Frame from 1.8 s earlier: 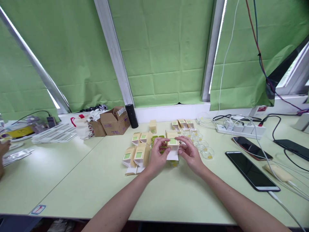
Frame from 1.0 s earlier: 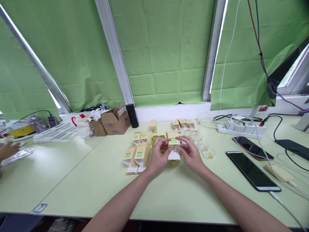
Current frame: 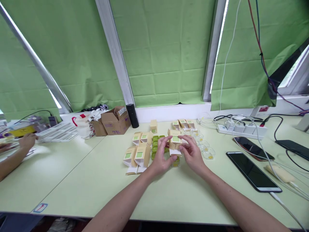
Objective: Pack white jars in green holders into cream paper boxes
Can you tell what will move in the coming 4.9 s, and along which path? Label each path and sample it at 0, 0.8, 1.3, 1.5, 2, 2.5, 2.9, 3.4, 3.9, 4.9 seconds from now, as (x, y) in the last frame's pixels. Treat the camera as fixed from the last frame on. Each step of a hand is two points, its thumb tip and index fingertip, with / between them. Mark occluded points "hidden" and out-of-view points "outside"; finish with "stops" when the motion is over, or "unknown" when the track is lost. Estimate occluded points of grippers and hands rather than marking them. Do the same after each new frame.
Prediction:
cream paper box with green label: (175, 143) (172, 141) (172, 141) (172, 141) (173, 141) (173, 140) (173, 140) (173, 140) (172, 139) (166, 136)
left hand: (178, 156)/(172, 137) (173, 150)/(169, 139) (173, 149)/(168, 141) (173, 149)/(168, 141) (174, 148)/(169, 141) (174, 149)/(169, 141) (174, 148)/(169, 141) (173, 148)/(169, 142) (173, 149)/(170, 139) (169, 142)/(165, 138)
right hand: (180, 145)/(178, 137) (179, 150)/(176, 139) (178, 151)/(175, 141) (178, 152)/(176, 141) (177, 150)/(176, 140) (177, 149)/(176, 140) (178, 148)/(176, 141) (178, 148)/(175, 142) (176, 149)/(174, 140) (177, 157)/(170, 145)

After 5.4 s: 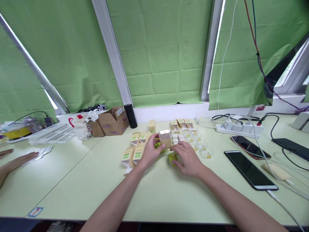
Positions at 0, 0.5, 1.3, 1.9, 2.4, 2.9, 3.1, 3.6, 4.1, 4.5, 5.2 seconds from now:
cream paper box with green label: (166, 140) (166, 148) (168, 157) (169, 159) (169, 160) (169, 160) (170, 161) stops
green holder with white jar and clear cover: (172, 159) (175, 158) (179, 156) (178, 156) (179, 157) (181, 148) (181, 140) (173, 146) (173, 146) (173, 149) (172, 155)
left hand: (166, 144)/(162, 135) (163, 152)/(162, 141) (166, 162)/(165, 144) (164, 150)/(168, 145) (163, 156)/(167, 141) (163, 159)/(166, 141) stops
right hand: (174, 161)/(169, 153) (177, 162)/(176, 156) (180, 160)/(180, 156) (180, 160)/(179, 155) (180, 161)/(180, 155) (182, 150)/(181, 145) (184, 143)/(183, 135) (177, 150)/(175, 140) (177, 151)/(174, 141) (176, 152)/(172, 144) (175, 159)/(173, 153)

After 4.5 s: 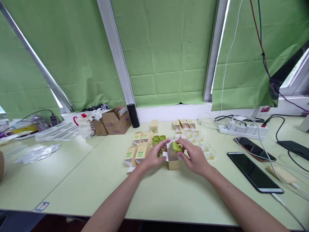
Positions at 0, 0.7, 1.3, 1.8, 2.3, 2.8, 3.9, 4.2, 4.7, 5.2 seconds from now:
green holder with white jar and clear cover: (176, 148) (174, 154) (173, 156) (173, 157) (172, 159) (174, 158) (174, 158) (174, 158) (174, 158) hidden
right hand: (179, 152)/(175, 144) (177, 159)/(175, 152) (177, 154)/(175, 156) (175, 155)/(174, 157) (175, 154)/(174, 158) (184, 147)/(179, 146) (180, 149)/(180, 144) (180, 150)/(179, 144) (179, 150)/(179, 145) (176, 152)/(177, 145)

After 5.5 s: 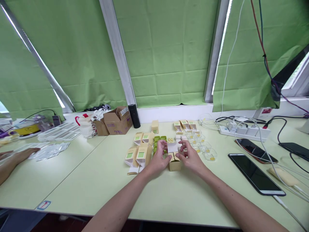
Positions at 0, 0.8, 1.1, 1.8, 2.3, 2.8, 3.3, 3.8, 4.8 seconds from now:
left hand: (172, 156)/(168, 145) (173, 156)/(171, 154) (172, 156)/(171, 155) (173, 155)/(173, 153) (171, 159)/(173, 154) (171, 160)/(173, 154) (170, 154)/(172, 151) (166, 153)/(171, 148) (163, 148)/(164, 147)
right hand: (177, 153)/(178, 145) (179, 155)/(177, 148) (180, 154)/(178, 153) (180, 159)/(179, 160) (181, 161)/(180, 162) (182, 163)/(183, 166) (185, 156)/(181, 154) (183, 161)/(179, 156) (188, 153)/(184, 150)

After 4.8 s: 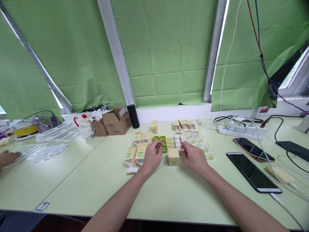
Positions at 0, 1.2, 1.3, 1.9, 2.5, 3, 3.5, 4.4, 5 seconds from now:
cream paper box with green label: (174, 157) (164, 125) (164, 126) (162, 127) stops
left hand: (161, 148)/(163, 147) (164, 127)/(165, 119) (164, 127)/(165, 120) (164, 132)/(165, 127) (168, 136)/(166, 130) (169, 134)/(166, 126) (169, 133)/(165, 124) (164, 125)/(164, 119) (157, 151)/(158, 151)
right hand: (187, 153)/(183, 150) (185, 154)/(181, 149) (185, 154)/(180, 149) (184, 154)/(179, 150) (183, 155)/(179, 151) (183, 155)/(178, 151) (183, 155)/(178, 151) (181, 156)/(177, 154) (176, 165)/(175, 164)

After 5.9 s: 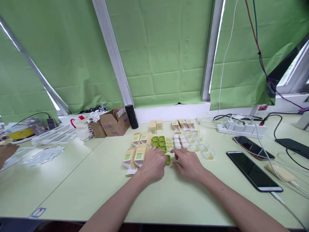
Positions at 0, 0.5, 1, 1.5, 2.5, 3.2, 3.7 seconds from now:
green plastic holder: (167, 160) (171, 154) (172, 150) (172, 149) (171, 148) (173, 148) (172, 152)
left hand: (163, 164)/(163, 167) (169, 158)/(170, 160) (166, 156)/(169, 146) (167, 154)/(170, 145) (168, 150)/(167, 148) (166, 150)/(167, 150) (166, 155)/(176, 149)
right hand: (176, 162)/(172, 154) (176, 159)/(172, 149) (177, 154)/(175, 143) (177, 154)/(176, 143) (175, 154)/(173, 143) (175, 152)/(174, 144) (173, 153)/(172, 148)

